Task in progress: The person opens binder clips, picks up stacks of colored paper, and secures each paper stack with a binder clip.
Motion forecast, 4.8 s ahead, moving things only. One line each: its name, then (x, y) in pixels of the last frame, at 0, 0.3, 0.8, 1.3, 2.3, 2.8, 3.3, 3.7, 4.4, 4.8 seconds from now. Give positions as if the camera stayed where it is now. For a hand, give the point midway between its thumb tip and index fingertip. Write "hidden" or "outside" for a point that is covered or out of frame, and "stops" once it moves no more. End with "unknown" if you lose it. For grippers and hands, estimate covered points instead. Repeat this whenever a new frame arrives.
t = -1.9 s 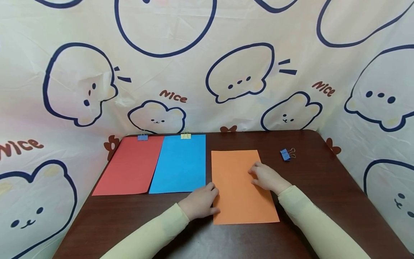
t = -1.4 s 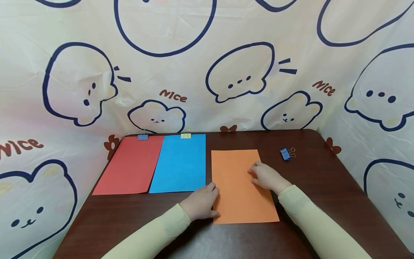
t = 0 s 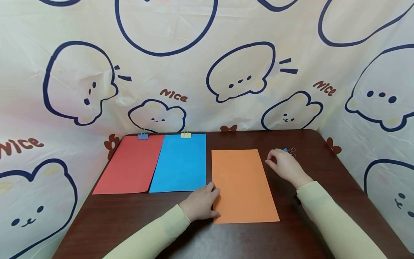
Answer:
blue binder clip: (286, 151) (286, 151) (286, 151) (286, 151) (285, 155) (284, 155) (282, 156) (279, 155) stops
right hand: (263, 162) (273, 157) (283, 153) (286, 148) (287, 150) (283, 150) (280, 152) (278, 154) (276, 160) (275, 161)

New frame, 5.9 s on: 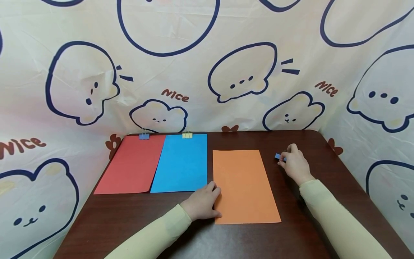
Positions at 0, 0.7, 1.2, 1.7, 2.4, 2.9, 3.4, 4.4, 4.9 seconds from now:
blue binder clip: (279, 157) (279, 158) (279, 158) (279, 157) (279, 157) (275, 159) (270, 161) (268, 162) (266, 160)
right hand: (276, 163) (275, 157) (276, 156) (275, 155) (276, 155) (272, 157) (266, 160) (264, 162) (263, 160)

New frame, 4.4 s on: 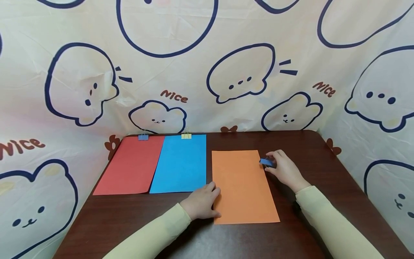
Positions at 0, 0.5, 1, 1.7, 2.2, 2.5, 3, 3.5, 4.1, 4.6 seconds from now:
left hand: (216, 207) (216, 202) (215, 192) (213, 174) (212, 168) stops

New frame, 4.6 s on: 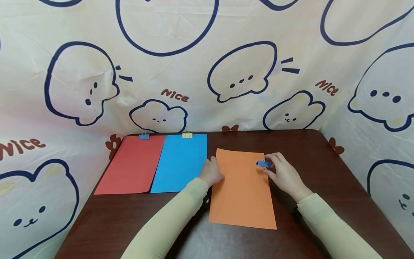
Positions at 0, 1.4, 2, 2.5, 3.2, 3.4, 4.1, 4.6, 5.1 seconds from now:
blue binder clip: (264, 164) (264, 164) (263, 165) (263, 164) (263, 164) (262, 164) (261, 163) (259, 162) (255, 160)
right hand: (260, 164) (261, 165) (260, 164) (260, 164) (260, 164) (259, 164) (258, 163) (256, 161) (253, 159)

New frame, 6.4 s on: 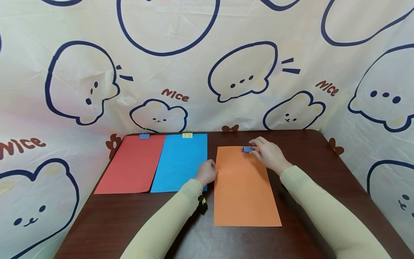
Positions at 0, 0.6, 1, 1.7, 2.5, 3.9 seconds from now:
blue binder clip: (248, 150) (245, 145) (243, 144) (243, 145) (242, 144) (241, 149)
right hand: (246, 148) (242, 143) (240, 142) (239, 141) (238, 138) (236, 144)

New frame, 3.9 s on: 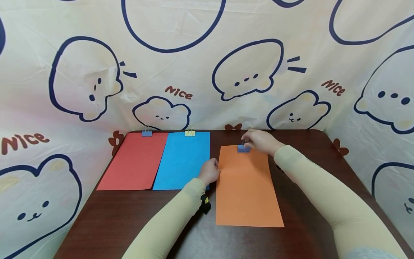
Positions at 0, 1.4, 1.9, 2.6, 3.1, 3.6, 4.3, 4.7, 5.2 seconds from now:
right hand: (239, 143) (239, 142) (238, 144) (245, 153) (248, 170) (249, 176) (249, 176) (249, 176) (247, 184)

